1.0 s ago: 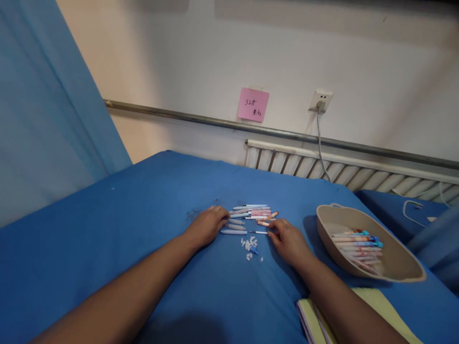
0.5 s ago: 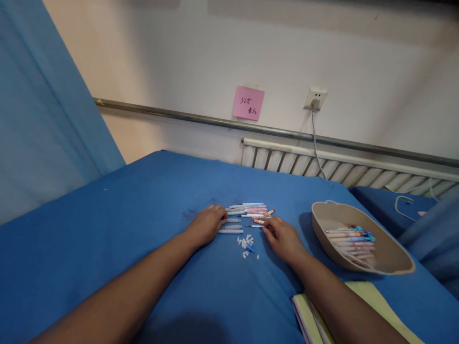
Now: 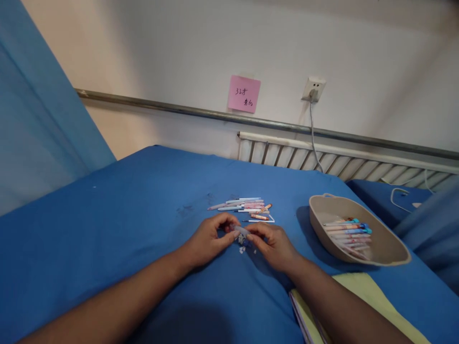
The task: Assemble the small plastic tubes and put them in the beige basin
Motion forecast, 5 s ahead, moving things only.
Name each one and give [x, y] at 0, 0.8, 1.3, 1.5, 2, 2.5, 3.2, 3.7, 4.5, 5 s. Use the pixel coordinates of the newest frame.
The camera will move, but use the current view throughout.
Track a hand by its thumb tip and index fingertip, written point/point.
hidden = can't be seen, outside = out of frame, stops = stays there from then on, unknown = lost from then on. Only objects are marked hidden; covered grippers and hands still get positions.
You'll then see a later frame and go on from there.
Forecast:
translucent grey pen barrel: [240, 230] [239, 233] [231, 216] [230, 214] [229, 213] [230, 215] [240, 229] [242, 241] [237, 221] [234, 215]
thin white ink refill: [260, 221] [260, 221] [258, 225] [258, 224] [254, 220] [251, 223] [255, 232] [256, 238] [249, 209] [243, 206]
left hand: [240, 232]/[240, 231] [238, 229]/[233, 230] [228, 213]/[224, 215] [228, 211]/[223, 213] [225, 210]/[221, 212] [225, 211]/[222, 214] [239, 233]/[233, 230] [242, 249]/[246, 248] [239, 230]/[239, 227] [233, 220]/[235, 224]
right hand: [248, 237]/[241, 234] [257, 230]/[249, 228] [270, 225]/[262, 221] [271, 225]/[264, 222] [264, 226]/[260, 223] [262, 227]/[258, 225] [255, 228]/[250, 226] [254, 236]/[247, 220] [264, 223]/[258, 216] [266, 218]/[262, 218]

